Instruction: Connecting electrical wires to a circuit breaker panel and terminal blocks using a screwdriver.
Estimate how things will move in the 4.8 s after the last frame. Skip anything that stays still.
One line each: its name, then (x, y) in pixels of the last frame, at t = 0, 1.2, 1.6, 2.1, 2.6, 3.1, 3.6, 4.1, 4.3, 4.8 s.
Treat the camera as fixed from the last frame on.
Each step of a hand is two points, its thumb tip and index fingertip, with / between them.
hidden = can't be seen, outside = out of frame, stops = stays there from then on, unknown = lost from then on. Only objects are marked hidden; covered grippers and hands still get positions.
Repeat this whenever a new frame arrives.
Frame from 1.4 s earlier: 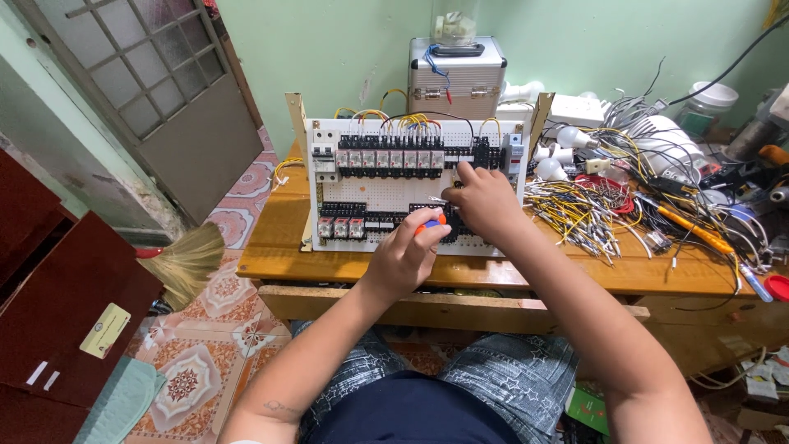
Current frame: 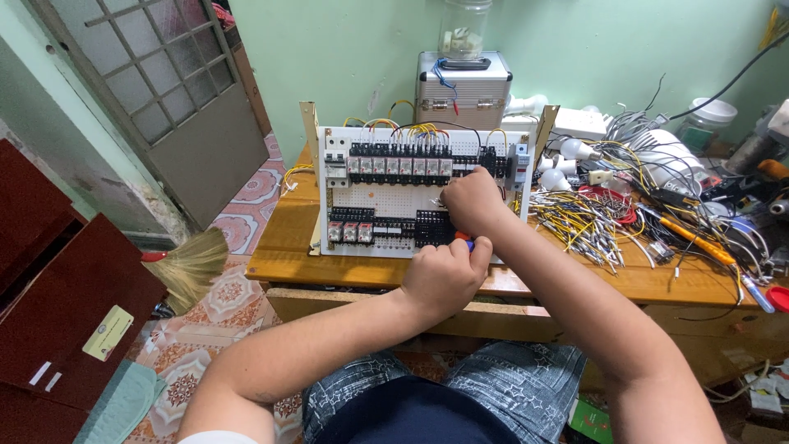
orange and blue screwdriver: (464, 238) (458, 231) (442, 256) (420, 288) (406, 324) (379, 334) (391, 344) (364, 322) (350, 317) (365, 342)
short black wire with white ends: hidden hidden (447, 208) (445, 216) (433, 230) (404, 320) (440, 353) (416, 330) (406, 325) (419, 339)
left hand: (478, 258)/(474, 246) (473, 255)/(473, 212) (471, 247)/(461, 220) (411, 277)/(408, 267) (394, 295)/(396, 287) (406, 329)/(405, 311) (421, 335)/(420, 331) (394, 305)/(394, 310) (378, 296)/(379, 305) (398, 333)/(398, 333)
right hand: (458, 207)/(459, 208) (460, 208)/(457, 204) (448, 212)/(451, 204) (453, 224)/(447, 221) (431, 234)/(429, 237) (415, 315)/(404, 316) (429, 332)/(418, 288) (437, 353)/(436, 350) (437, 361)/(432, 347) (439, 362)/(437, 347)

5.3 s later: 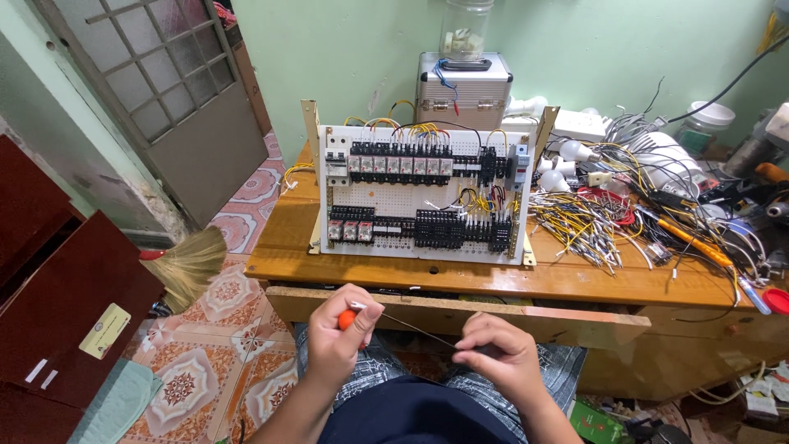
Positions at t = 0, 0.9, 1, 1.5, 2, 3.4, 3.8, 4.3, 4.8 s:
orange and blue screwdriver: (348, 321) (349, 348) (349, 348) (362, 340) (372, 333) (437, 192) (450, 179) hidden hidden
short black wire with white ends: (415, 329) (587, 213) (591, 204) (599, 217) hidden hidden hidden hidden hidden
left hand: (377, 306)/(375, 324) (362, 290)/(377, 287) (361, 290)/(376, 287) (363, 305)/(376, 278) (380, 306)/(384, 285) (436, 206)/(431, 184) (456, 185)/(453, 168) (476, 193)/(489, 172) (480, 179)/(477, 177)
right hand: (452, 357)/(459, 351) (589, 219)/(590, 219) (593, 205)/(597, 204) (605, 216)/(606, 218) (606, 209)/(609, 204) (453, 195)/(465, 195) (457, 193)/(462, 196) (466, 200)/(468, 202) (467, 194)/(469, 203)

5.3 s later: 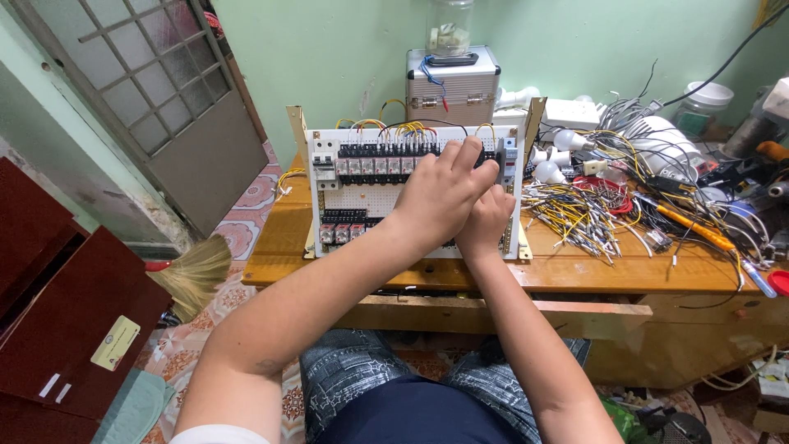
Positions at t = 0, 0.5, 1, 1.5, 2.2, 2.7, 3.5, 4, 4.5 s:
orange and blue screwdriver: hidden hidden hidden hidden hidden hidden hidden (473, 182) (425, 258)
left hand: (474, 173)/(483, 171) (477, 185)/(483, 178) (469, 180)/(478, 164) (483, 183)/(494, 175) (475, 169)/(476, 144) (475, 173)/(478, 154) (485, 173)/(492, 154) (474, 184)/(505, 158) (423, 270)/(416, 252)

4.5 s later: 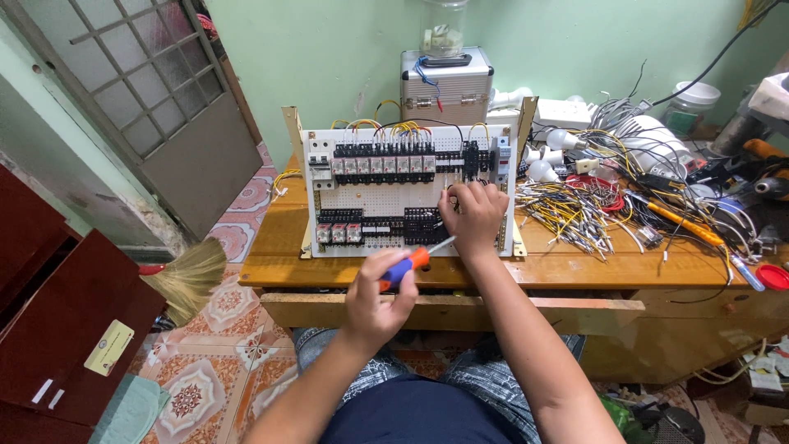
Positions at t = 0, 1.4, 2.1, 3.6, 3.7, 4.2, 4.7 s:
orange and blue screwdriver: (417, 259) (376, 308) (375, 312) (418, 260) (418, 263) (410, 255) (416, 252)
short yellow wire with white ends: hidden hidden hidden (469, 195) (464, 195) (464, 174) (467, 185)
looped black wire with white ends: hidden (438, 208) (445, 207) (449, 191) stops
left hand: (415, 271)/(408, 253) (363, 318)/(353, 299) (362, 320)/(351, 301) (413, 269)/(400, 252) (416, 273)/(401, 254) (409, 272)/(397, 256) (419, 269)/(409, 253)
right hand: (445, 191)/(450, 196) (437, 210)/(440, 210) (448, 212)/(440, 209) (477, 202)/(475, 200) (471, 199)/(469, 193) (449, 179)/(437, 184) (473, 173)/(467, 168)

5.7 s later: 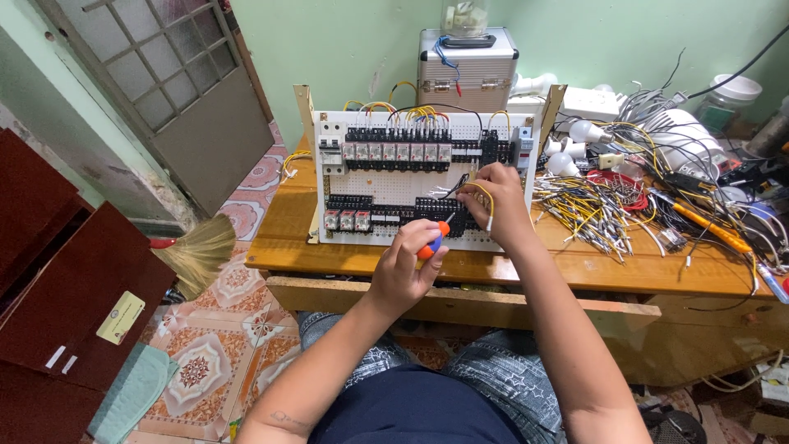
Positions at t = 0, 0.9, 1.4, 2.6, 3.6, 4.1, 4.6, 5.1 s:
orange and blue screwdriver: (440, 232) (465, 231) (466, 226) (464, 235) (458, 256) (433, 316) (417, 341) (401, 372)
short yellow wire with white ends: (486, 195) (487, 207) (483, 201) (480, 202) (484, 212) (460, 295) (462, 329) (455, 365)
left hand: (445, 251)/(438, 234) (475, 259)/(491, 235) (487, 243)/(486, 241) (486, 253)/(482, 223) (477, 264)/(490, 222) (464, 317)/(464, 275) (455, 352)/(454, 315) (431, 371)/(441, 359)
right hand: (461, 195)/(464, 195) (459, 200)/(465, 201) (457, 198)/(463, 197) (456, 199)/(463, 197) (484, 219)/(485, 215) (477, 300)/(481, 295) (484, 336)/(489, 332) (477, 373)/(478, 365)

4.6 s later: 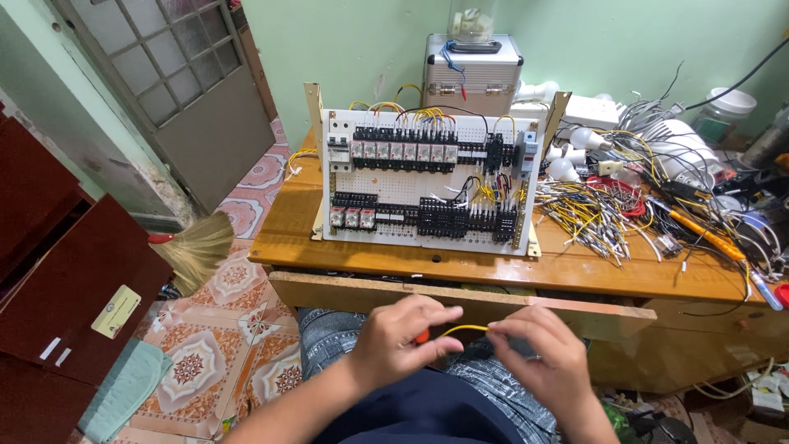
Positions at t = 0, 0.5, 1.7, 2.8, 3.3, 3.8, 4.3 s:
orange and blue screwdriver: (422, 337) (405, 367) hidden (359, 307) (372, 301) (438, 234) (456, 231)
short yellow wire with white ends: (466, 327) (458, 362) (460, 337) (612, 208) hidden hidden hidden
left hand: (459, 349)/(459, 312) (435, 367)/(445, 356) (416, 354)/(422, 348) (369, 312)/(378, 273) (388, 310)/(389, 277) (446, 253)/(431, 238) (463, 250)/(457, 241)
right hand: (488, 334)/(493, 329) (480, 370)/(481, 362) (498, 324)/(502, 319) (617, 207)/(615, 208) (594, 205)/(593, 200) (475, 216)/(475, 210) (467, 205)/(472, 204)

